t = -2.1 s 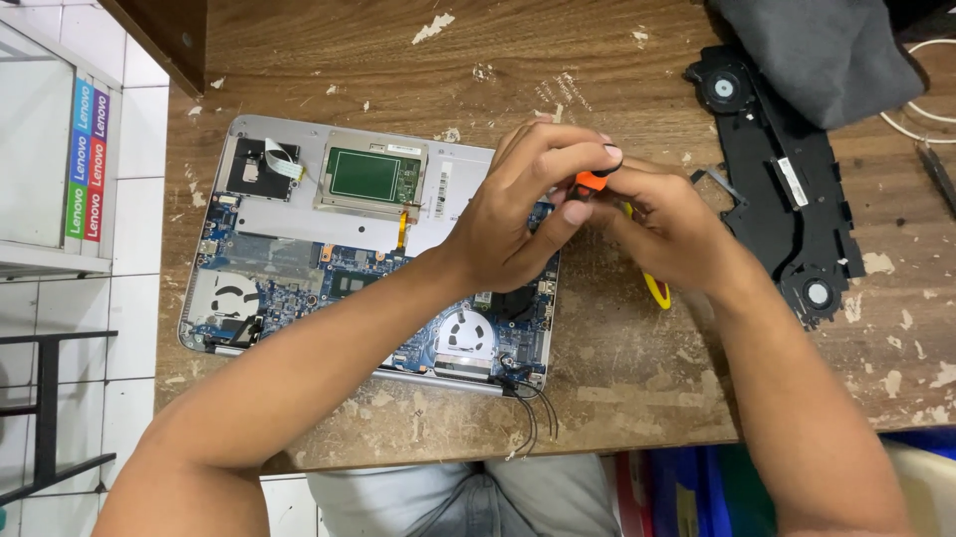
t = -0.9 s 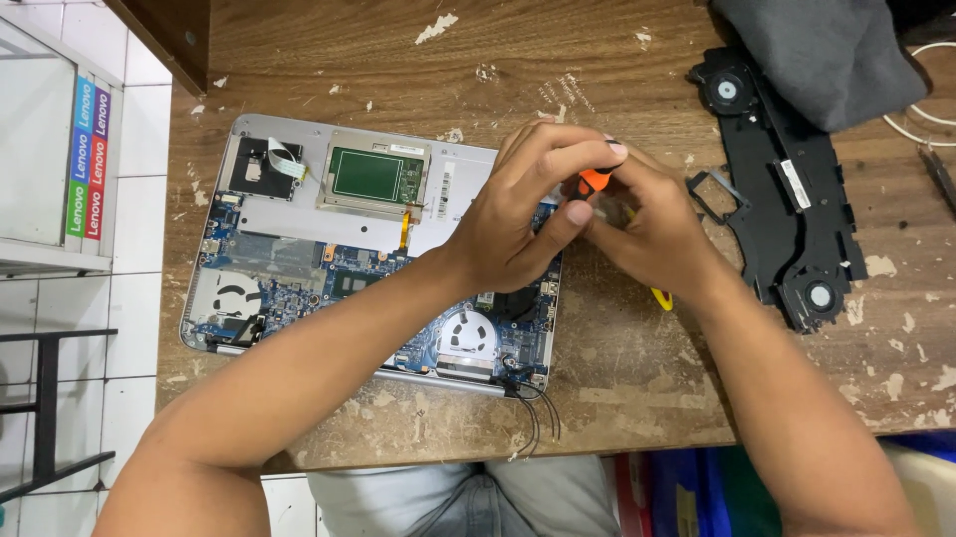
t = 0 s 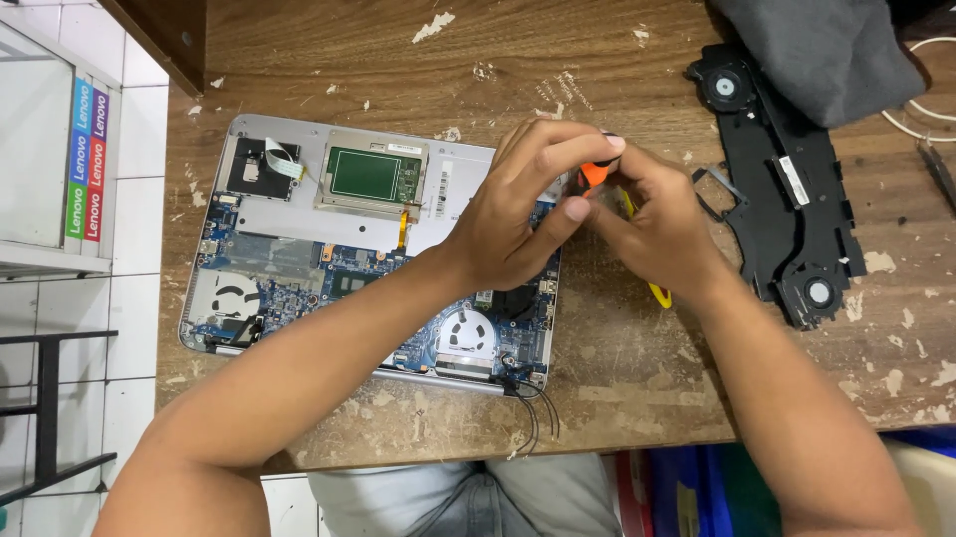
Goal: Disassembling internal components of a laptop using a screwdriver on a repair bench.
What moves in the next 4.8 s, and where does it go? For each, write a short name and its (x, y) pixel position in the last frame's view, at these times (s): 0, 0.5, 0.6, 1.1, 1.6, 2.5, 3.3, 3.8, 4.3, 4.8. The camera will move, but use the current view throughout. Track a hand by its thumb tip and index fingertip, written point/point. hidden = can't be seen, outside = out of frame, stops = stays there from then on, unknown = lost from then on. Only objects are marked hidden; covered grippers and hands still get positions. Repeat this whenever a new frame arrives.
right hand: (576, 204)/(582, 178) (572, 206)/(580, 182) (576, 206)/(562, 192) (577, 210)/(556, 193) (569, 221)/(559, 202) (581, 205)/(563, 189) (561, 214)/(569, 171) (572, 216)/(566, 179) (564, 223)/(565, 177) (569, 217)/(562, 189)

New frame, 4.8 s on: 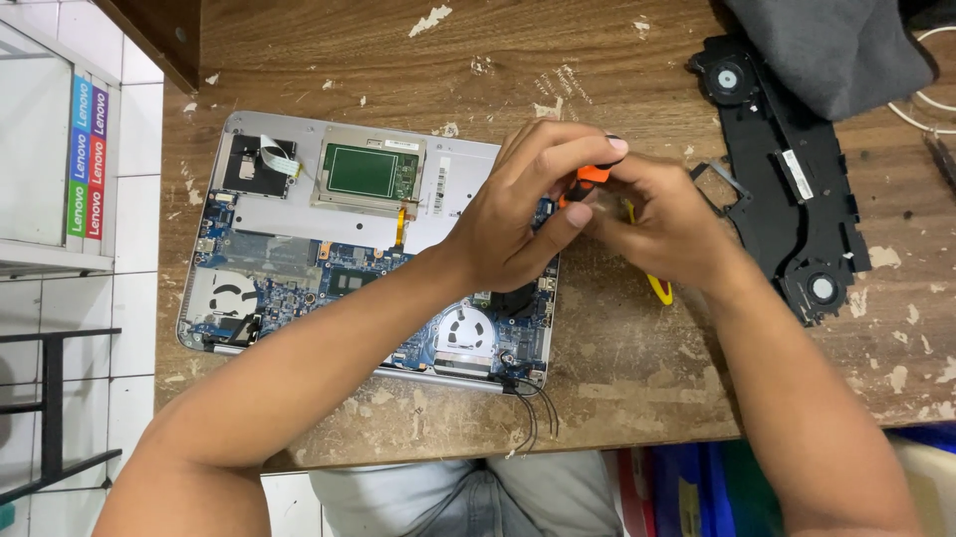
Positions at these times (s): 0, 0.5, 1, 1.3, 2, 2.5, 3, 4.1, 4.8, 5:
left hand: (587, 212)/(621, 147) (586, 214)/(624, 157) (582, 208)/(617, 149) (584, 211)/(620, 152) (582, 207)/(617, 149) (579, 203)/(614, 145) (576, 201)/(612, 142) (580, 207)/(621, 147) (584, 180)/(599, 148) (602, 195)/(592, 151)
right hand: (569, 213)/(561, 184) (586, 212)/(569, 207) (588, 204)/(565, 183) (562, 208)/(566, 196) (560, 201)/(576, 177) (567, 192)/(587, 177) (568, 199)/(573, 172) (586, 214)/(565, 194) (568, 204)/(574, 186) (575, 199)/(583, 188)

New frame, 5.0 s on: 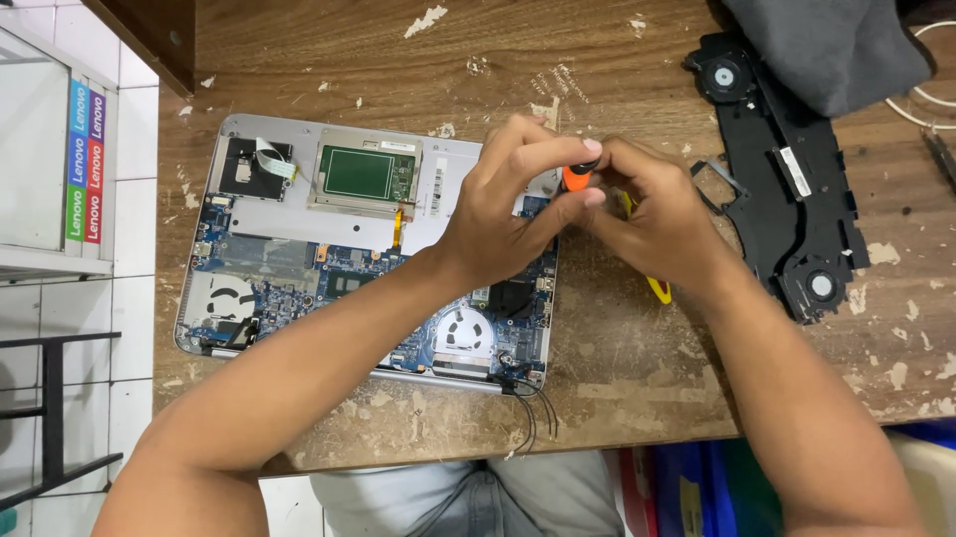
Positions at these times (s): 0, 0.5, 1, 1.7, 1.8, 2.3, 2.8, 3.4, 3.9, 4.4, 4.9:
left hand: (598, 196)/(587, 151) (595, 190)/(593, 149) (589, 191)/(592, 153) (591, 192)/(591, 151) (572, 184)/(593, 149) (598, 194)/(583, 152) (594, 199)/(605, 137) (587, 205)/(611, 145) (547, 189)/(590, 118) (547, 204)/(587, 149) (505, 137)/(549, 110)
right hand: (571, 199)/(580, 188) (564, 203)/(568, 179) (558, 207)/(558, 175) (582, 195)/(575, 181) (569, 196)/(571, 181) (568, 197)/(577, 187) (554, 193)/(576, 166) (574, 197)/(583, 159) (582, 176)/(607, 101) (581, 184)/(602, 112) (583, 186)/(596, 114)

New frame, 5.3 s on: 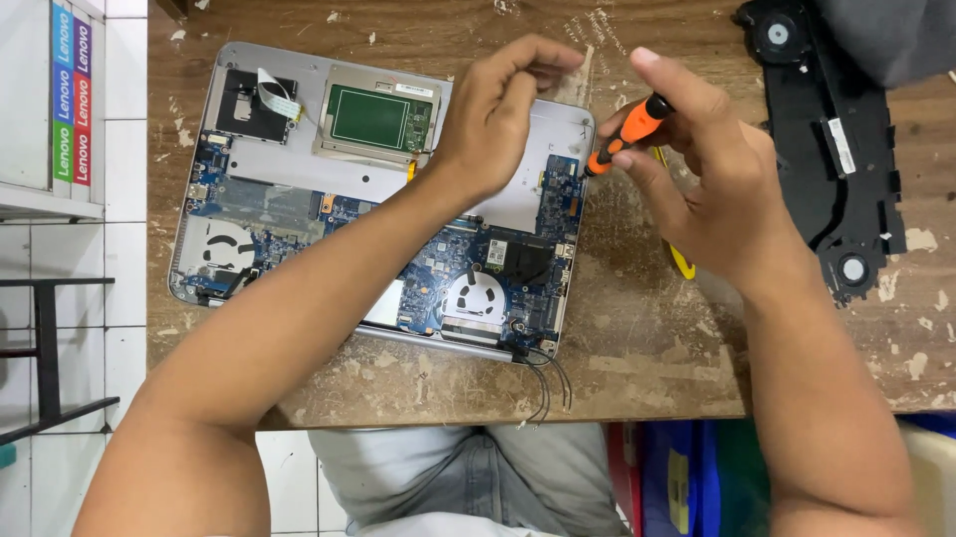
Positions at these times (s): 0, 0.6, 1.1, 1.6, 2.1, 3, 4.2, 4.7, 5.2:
orange and black screwdriver: (630, 131) (633, 133) (633, 135) (630, 144) (599, 188) (573, 213) (583, 236) (548, 185) (540, 184)
opened silver laptop with exposed motherboard: (387, 203) (387, 203) (391, 205) (377, 174) (436, 109) (438, 85) stops
left hand: (530, 75)/(579, 63) (568, 125)/(604, 65) (596, 251)/(570, 125) (575, 278)/(613, 150) (537, 278)/(573, 242) (581, 261)/(574, 157) (588, 277)/(622, 230) (549, 229)/(571, 155) (539, 230)/(563, 157)
right hand: (618, 149)/(646, 66) (614, 153)/(642, 70) (606, 161)/(643, 79) (602, 164)/(639, 80) (579, 216)/(593, 140) (566, 245)/(587, 124) (532, 252)/(535, 238) (528, 211)/(528, 187) (524, 212)/(523, 180)

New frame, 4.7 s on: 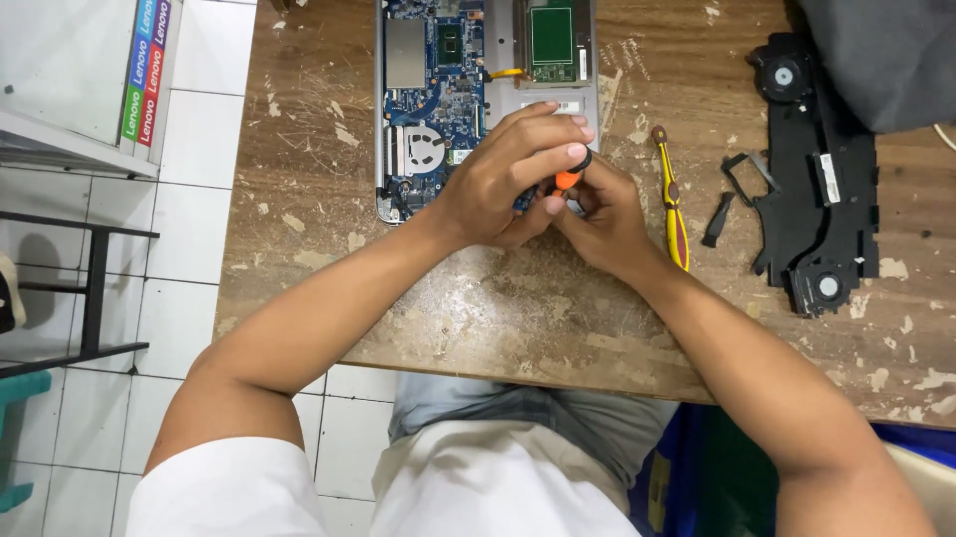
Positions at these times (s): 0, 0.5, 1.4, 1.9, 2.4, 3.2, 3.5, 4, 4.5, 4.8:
orange and black screwdriver: (566, 178) (560, 176) (557, 180) (545, 177) (552, 178) (563, 185) (558, 188) stops
left hand: (562, 209)/(586, 152) (555, 209)/(580, 153) (546, 185)/(584, 159) (571, 199)/(556, 151) (581, 199)/(561, 161) (574, 197)/(580, 172) (570, 206)/(580, 170) (581, 215)/(560, 169) (578, 213)/(561, 169) (563, 189)/(569, 168)
right hand: (548, 199)/(549, 181) (544, 200)/(546, 175) (542, 214)/(535, 195) (544, 209)/(526, 193) (550, 208)/(532, 200) (549, 216)/(531, 197) (551, 209)/(531, 195) (545, 207)/(556, 206) (547, 212)/(549, 207) (540, 220)/(528, 195)

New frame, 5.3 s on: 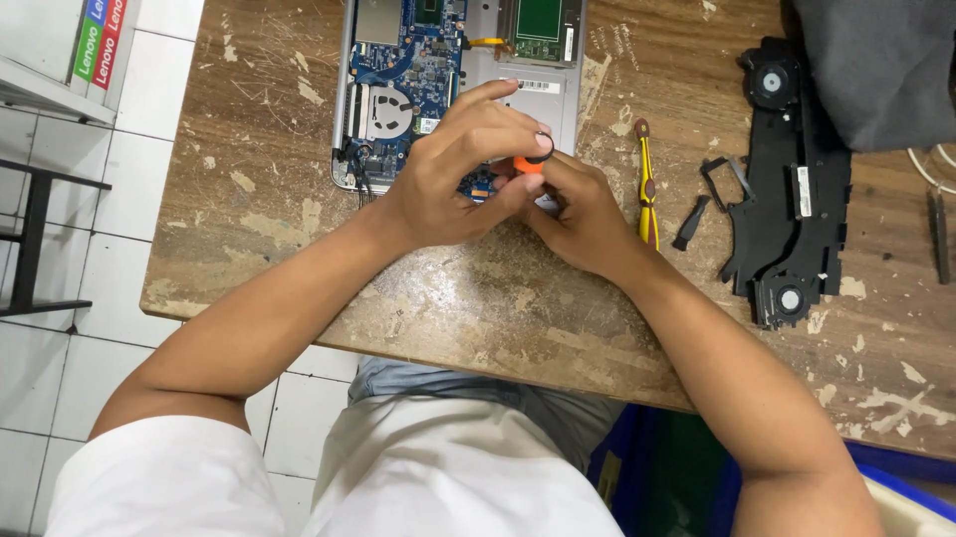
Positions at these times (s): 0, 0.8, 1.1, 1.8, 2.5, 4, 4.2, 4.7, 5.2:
orange and black screwdriver: (527, 164) (523, 163) (518, 159) (528, 163) (531, 166) (528, 168) (519, 160) (502, 148) (506, 150)
left hand: (536, 176)/(541, 150) (513, 166)/(539, 147) (544, 182)/(532, 140) (519, 176)/(540, 145) (540, 179)/(547, 147) (540, 186)/(543, 150) (534, 177)/(527, 135) (515, 158)/(505, 117) (519, 161)/(511, 119)

